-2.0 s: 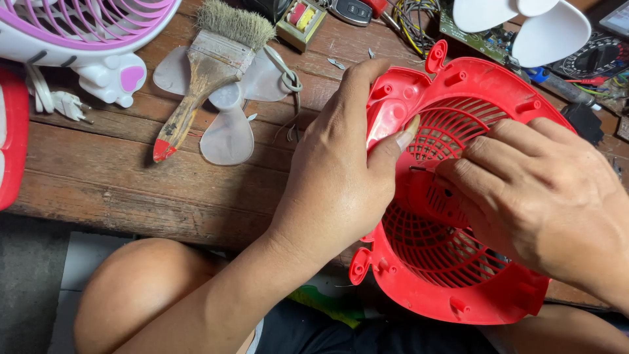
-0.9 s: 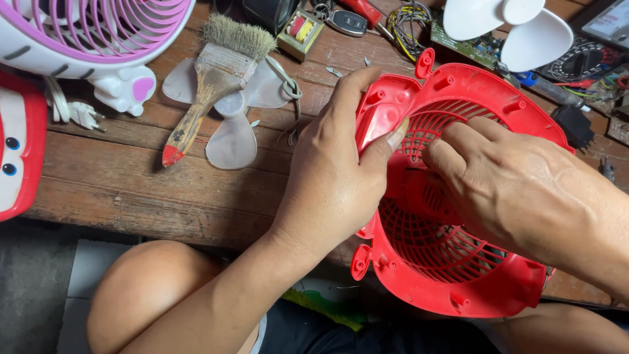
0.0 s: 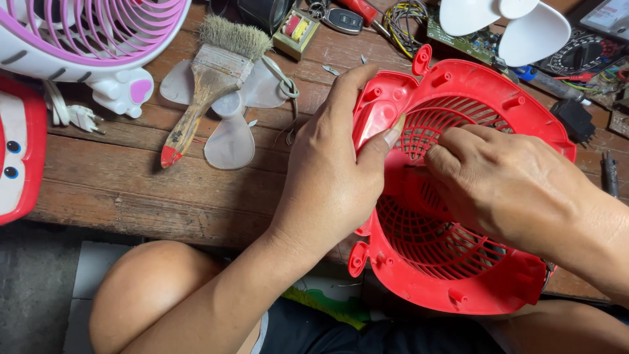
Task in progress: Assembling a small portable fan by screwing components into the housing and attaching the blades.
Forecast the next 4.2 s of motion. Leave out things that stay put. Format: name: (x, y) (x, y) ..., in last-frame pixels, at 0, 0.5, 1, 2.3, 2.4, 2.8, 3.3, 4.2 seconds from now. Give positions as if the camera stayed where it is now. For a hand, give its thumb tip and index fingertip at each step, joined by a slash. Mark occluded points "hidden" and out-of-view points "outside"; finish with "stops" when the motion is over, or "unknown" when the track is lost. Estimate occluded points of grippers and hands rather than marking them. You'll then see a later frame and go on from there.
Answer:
red fan housing with grille: (450, 188) (451, 187) (451, 188) (452, 189) (453, 189) (456, 188) (465, 189) (450, 180)
slim metal precision screwdriver: (417, 167) (415, 166) (416, 167) (418, 167) (416, 167) (420, 168) (546, 155) (611, 165)
left hand: (388, 131)/(375, 72) (389, 132)/(376, 70) (391, 132)/(378, 72) (391, 133)/(378, 74) (394, 133)/(380, 74) (394, 133)/(380, 75) (407, 136)/(387, 77) (439, 211)/(476, 159)
right hand: (442, 171)/(455, 177) (449, 185)/(449, 178) (453, 185)/(453, 177) (451, 172)/(455, 177) (447, 179)/(446, 176) (444, 175)/(459, 179) (535, 150)/(534, 149) (622, 163)/(625, 167)

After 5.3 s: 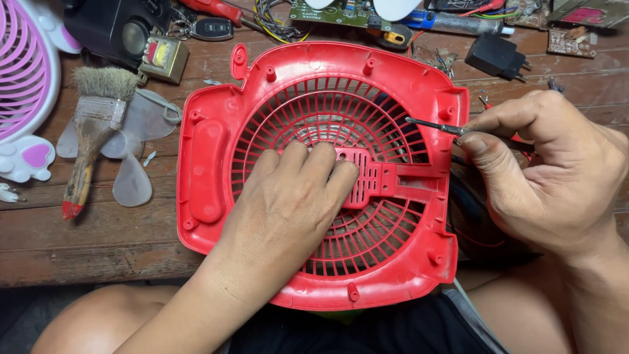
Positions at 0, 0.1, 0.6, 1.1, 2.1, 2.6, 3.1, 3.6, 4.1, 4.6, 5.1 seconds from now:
red fan housing with grille: (322, 176) (322, 177) (322, 177) (320, 177) (323, 178) (324, 178) (326, 177) (315, 182) (308, 186) (315, 181) (291, 184)
slim metal precision screwdriver: (470, 133) (474, 129) (483, 124) (477, 128) (450, 133) (431, 154) (410, 166) (401, 176) (385, 172) (427, 157) (435, 154)
left hand: (328, 174)/(330, 191) (332, 173)/(331, 194) (319, 170)/(326, 188) (333, 176)/(333, 193) (327, 204)/(297, 201) (326, 204)/(304, 196) (306, 200)/(304, 198) (292, 209)/(303, 185) (293, 209)/(298, 187) (277, 202)/(292, 199) (268, 163)/(277, 139)
right hand: (466, 129)/(474, 130) (474, 123)/(481, 126) (483, 119)/(493, 121) (477, 122)/(486, 124) (445, 129)/(459, 128) (416, 146)/(434, 141) (393, 163)/(399, 155) (386, 176)/(389, 166) (369, 173)/(376, 166) (412, 152)/(425, 147) (417, 146)/(429, 143)

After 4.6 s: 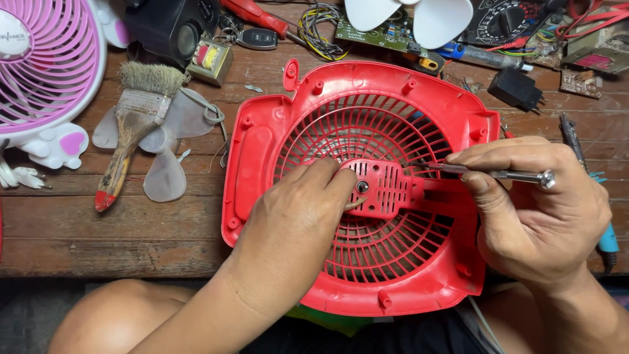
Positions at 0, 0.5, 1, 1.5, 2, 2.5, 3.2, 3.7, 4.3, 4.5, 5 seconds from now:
red fan housing with grille: (361, 188) (364, 186) (363, 189) (356, 196) (332, 200) (334, 199) (336, 199) (335, 201) (321, 202) (332, 197) (366, 185)
slim metal precision screwdriver: (480, 172) (486, 170) (480, 169) (402, 186) (330, 187) (334, 189) hidden hidden (426, 145) (488, 125) (507, 116)
left hand: (320, 205)/(337, 203) (341, 166)/(358, 144) (291, 117)/(262, 72) (288, 124)/(260, 94) (275, 130)/(249, 98) (282, 134)/(248, 98) (282, 132)/(253, 101) (277, 132)/(252, 99) (292, 143)/(236, 86) (339, 161)/(339, 162) (378, 179)/(382, 192)
right hand: (465, 167)/(477, 163) (468, 161)/(479, 160) (463, 162)/(475, 159) (389, 188)/(395, 175) (325, 195)/(318, 185) (327, 196)/(323, 185) (324, 190)/(356, 194) (341, 205)/(316, 201) (426, 157)/(438, 137) (479, 121)/(475, 120) (510, 116)/(510, 104)

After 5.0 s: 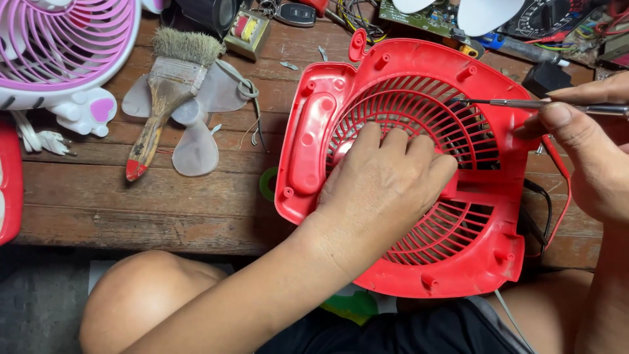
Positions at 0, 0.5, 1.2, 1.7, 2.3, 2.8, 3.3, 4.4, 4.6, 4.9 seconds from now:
slim metal precision screwdriver: (550, 105) (539, 107) (404, 146) (386, 150) (398, 147) (406, 144) hidden (609, 107) (606, 109) (602, 108)
left hand: (418, 162)/(422, 176) (410, 166)/(413, 176) (290, 129)/(328, 59) (308, 125)/(327, 90) (314, 123)/(330, 93) (313, 124)/(330, 90) (417, 156)/(417, 174) (420, 162)/(423, 182) (419, 162)/(419, 178) (414, 162)/(417, 179)
right hand: (556, 105)/(553, 93) (528, 101)/(519, 101) (401, 158)/(407, 139) (388, 151)/(438, 155) (401, 171)/(398, 163) (412, 142)/(439, 143) unknown

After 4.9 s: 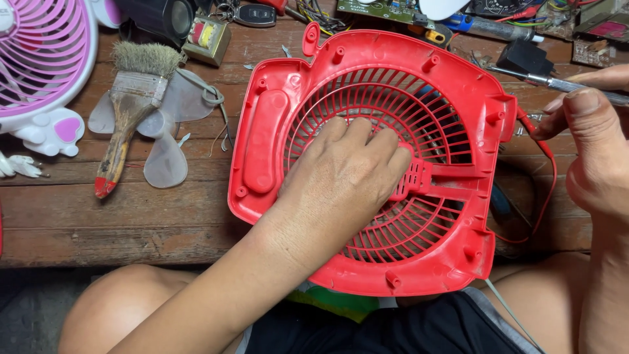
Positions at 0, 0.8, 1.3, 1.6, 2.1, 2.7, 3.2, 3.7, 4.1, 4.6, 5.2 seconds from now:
red fan housing with grille: (370, 163) (355, 170) (355, 170) (355, 171) (358, 173) (356, 174) (359, 172) (368, 166) (375, 165) stops
slim metal precision screwdriver: (570, 88) (342, 171) (320, 168) (320, 168) hidden hidden (312, 175) (570, 68) (619, 65) (622, 72) (607, 81)
left hand: (377, 158)/(380, 176) (305, 131)/(254, 64) (301, 128)/(262, 66) (299, 128)/(262, 65) (261, 118)/(256, 55) (262, 126)/(256, 57) (290, 131)/(255, 59) (382, 159)/(382, 179) (387, 155)/(390, 179) stops
right hand: (581, 88)/(569, 84) (345, 176)/(353, 168) (334, 161)/(340, 164) (336, 164)/(341, 167) (310, 167)/(336, 172) (313, 175)/(329, 183) (329, 169)/(357, 173) (600, 58)/(581, 99) outside outside (624, 62)/(626, 76)

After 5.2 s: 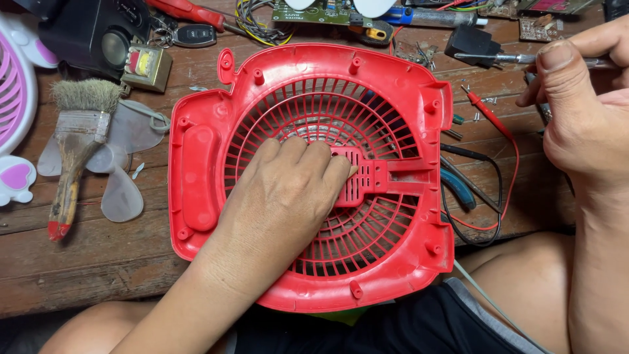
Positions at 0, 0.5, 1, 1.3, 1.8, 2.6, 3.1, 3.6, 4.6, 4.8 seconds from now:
red fan housing with grille: (313, 178) (310, 177) (292, 185) (297, 184) (295, 185) (292, 186) (295, 186) (291, 187) stops
slim metal precision screwdriver: (539, 60) (551, 54) (559, 52) (562, 53) (565, 51) (478, 206) (400, 216) (401, 219) (400, 221) (399, 225)
left hand: (324, 168)/(326, 185) (305, 187)/(361, 150) (299, 201)/(366, 173) (343, 200)/(359, 159) (351, 200)/(357, 156) (337, 213)/(351, 158) (333, 206)/(340, 154) (304, 183)/(292, 192) (309, 193)/(307, 198) (312, 183)/(301, 196)
right hand: (549, 40)/(557, 53) (548, 43)/(570, 45) (560, 41)/(574, 44) (559, 41)/(568, 48) (561, 40)/(593, 30) (467, 198)/(433, 162) (388, 216)/(366, 191) (388, 215)/(364, 193) stops

